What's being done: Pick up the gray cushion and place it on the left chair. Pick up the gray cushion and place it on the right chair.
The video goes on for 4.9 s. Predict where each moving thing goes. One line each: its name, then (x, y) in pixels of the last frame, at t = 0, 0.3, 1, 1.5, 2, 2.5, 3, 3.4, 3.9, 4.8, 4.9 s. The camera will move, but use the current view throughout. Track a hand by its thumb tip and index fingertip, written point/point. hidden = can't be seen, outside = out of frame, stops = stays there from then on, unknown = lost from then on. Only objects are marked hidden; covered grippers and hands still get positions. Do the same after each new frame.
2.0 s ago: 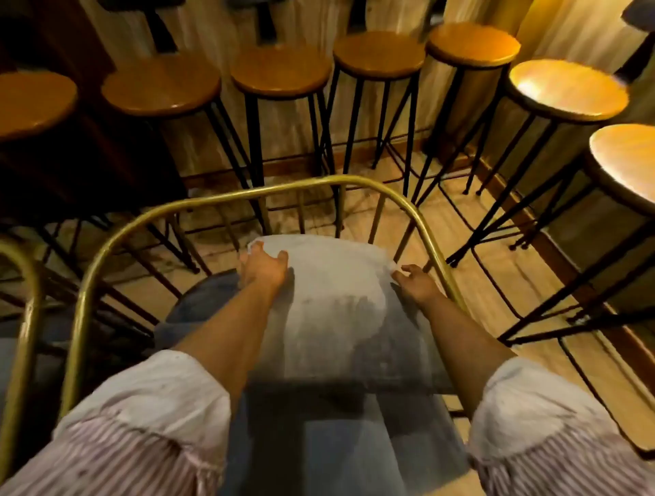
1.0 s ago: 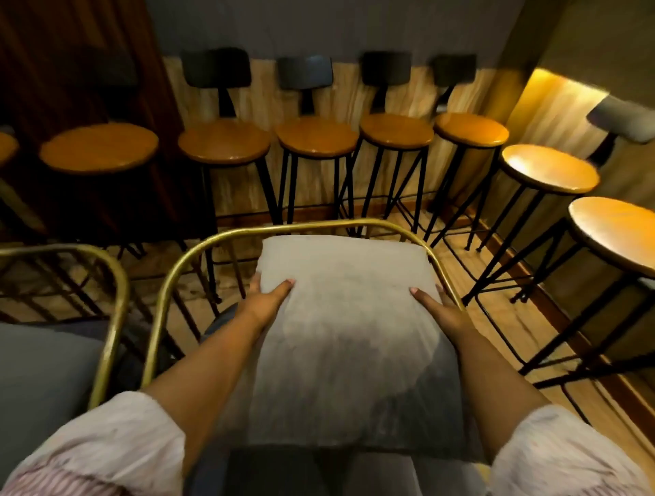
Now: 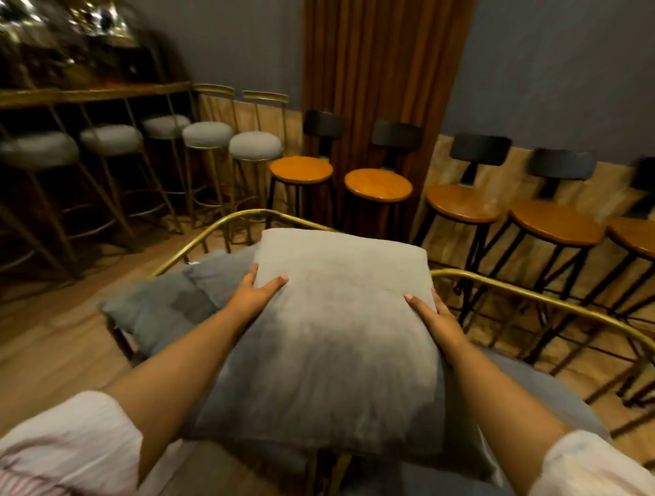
gray cushion with white tag: (333, 337) (277, 280) (289, 272) (261, 261) stops
blue-gray cushion: (532, 399) (532, 399) (532, 399) (532, 399) (532, 399) (532, 399) (467, 477) (505, 483) outside outside outside
left hand: (286, 273)/(256, 262) (238, 226)/(216, 217) (279, 241)/(269, 222) (279, 241)/(269, 231) (415, 350)/(399, 331) (450, 393)/(427, 376) (429, 403)/(402, 387) (461, 414)/(435, 395) (456, 428)/(423, 403) (415, 377)/(399, 362) (388, 358)/(373, 345)
right hand: (408, 295)/(430, 285) (334, 246)/(359, 244) (319, 259)/(345, 260) (338, 266)/(350, 263) (506, 388)/(509, 377) (564, 470)/(582, 477) (556, 472)/(572, 484) (599, 470)/(609, 470) (581, 487)/(602, 489) (455, 388)/(457, 387) (430, 366)/(431, 367)

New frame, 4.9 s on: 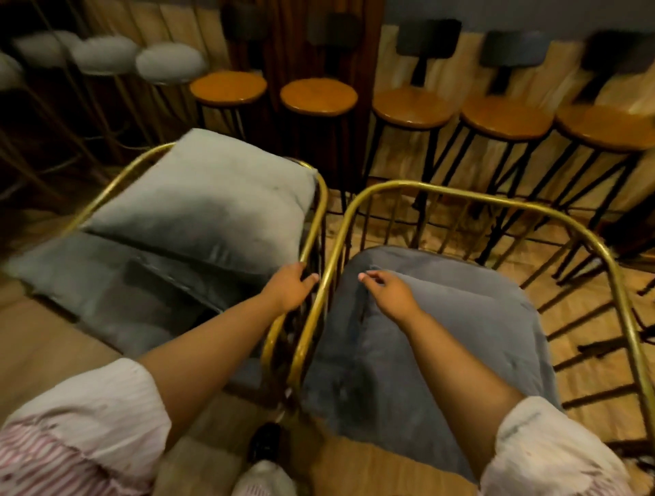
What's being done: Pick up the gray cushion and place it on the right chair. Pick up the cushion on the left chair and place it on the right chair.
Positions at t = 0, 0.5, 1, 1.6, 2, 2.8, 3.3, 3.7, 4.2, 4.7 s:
gray cushion with white tag: (210, 205) (210, 205) (249, 236) (273, 215) (374, 244) (482, 203) (463, 221) (466, 229) (462, 229) (467, 235)
left hand: (316, 276)/(304, 266) (188, 162)/(177, 153) (183, 143)/(167, 154) (209, 121)/(191, 126) (336, 155)/(311, 163) (450, 182)/(414, 166) (427, 211)/(398, 200) (433, 210)/(407, 191) (430, 216)/(407, 203) (369, 247)/(358, 253)
right hand: (360, 277)/(365, 278) (274, 189)/(286, 201) (271, 188)/(301, 205) (310, 173)/(328, 185) (457, 204)/(470, 211) (550, 191)/(586, 192) (523, 214)/(553, 215) (528, 227)/(556, 231) (512, 240)/(535, 245) (421, 241)/(423, 242)

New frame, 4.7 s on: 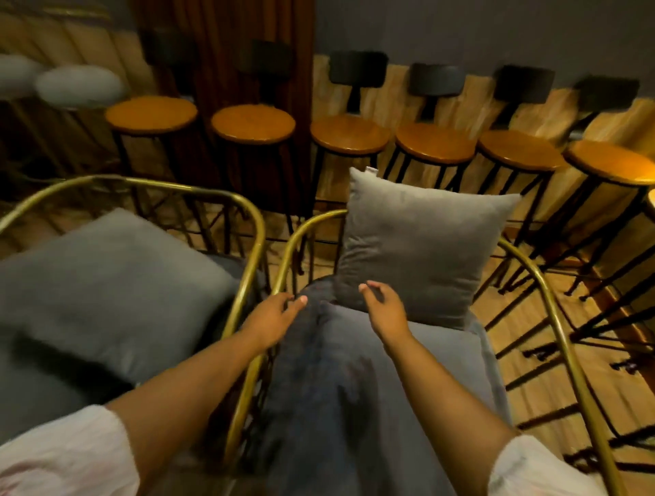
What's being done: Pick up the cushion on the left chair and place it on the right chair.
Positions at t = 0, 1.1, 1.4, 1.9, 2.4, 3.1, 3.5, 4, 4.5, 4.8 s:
plump gray zippered cushion: (113, 297) (113, 297) (180, 329) (179, 321) (218, 294) (401, 371) (403, 384) (414, 365) stops
left hand: (305, 298)/(296, 302) (51, 235)/(48, 229) (96, 231)/(79, 230) (61, 221)/(52, 230) (20, 201)/(29, 203) (325, 297)/(294, 270) (388, 375)/(377, 329) (341, 374)/(350, 331) (82, 315)/(90, 282) outside
right hand: (361, 285)/(365, 284) (159, 276)/(172, 293) (180, 272)/(207, 285) (170, 257)/(204, 279) (183, 235)/(237, 250) (494, 349)/(515, 362) (431, 389)/(492, 373) (400, 374)/(417, 356) (155, 313)/(185, 300) (73, 311)/(108, 303)

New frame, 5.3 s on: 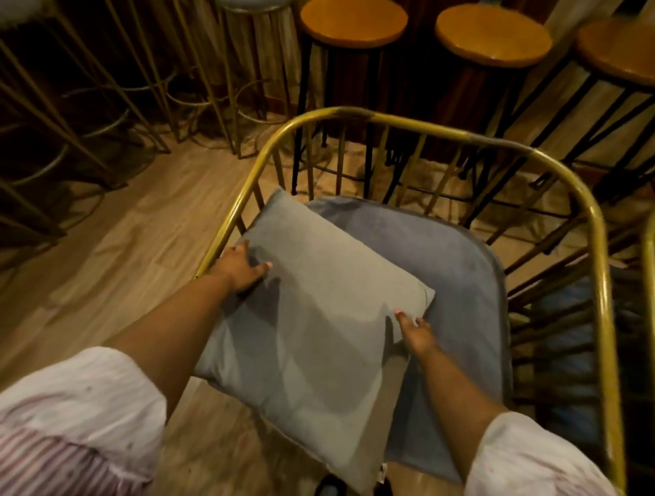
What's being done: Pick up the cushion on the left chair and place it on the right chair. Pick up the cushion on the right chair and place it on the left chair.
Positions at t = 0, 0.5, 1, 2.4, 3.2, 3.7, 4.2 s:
plump gray zippered cushion: outside outside outside outside outside outside (643, 319)
flat greenish-gray cushion: (312, 327) (311, 330) (373, 326) (368, 293) stops
left hand: (272, 263)/(248, 242) (286, 258)/(251, 247) (343, 273)/(318, 264) outside/(621, 334) outside outside outside
right hand: (396, 310)/(417, 318) (387, 310)/(410, 320) (463, 313)/(494, 312) outside outside outside outside

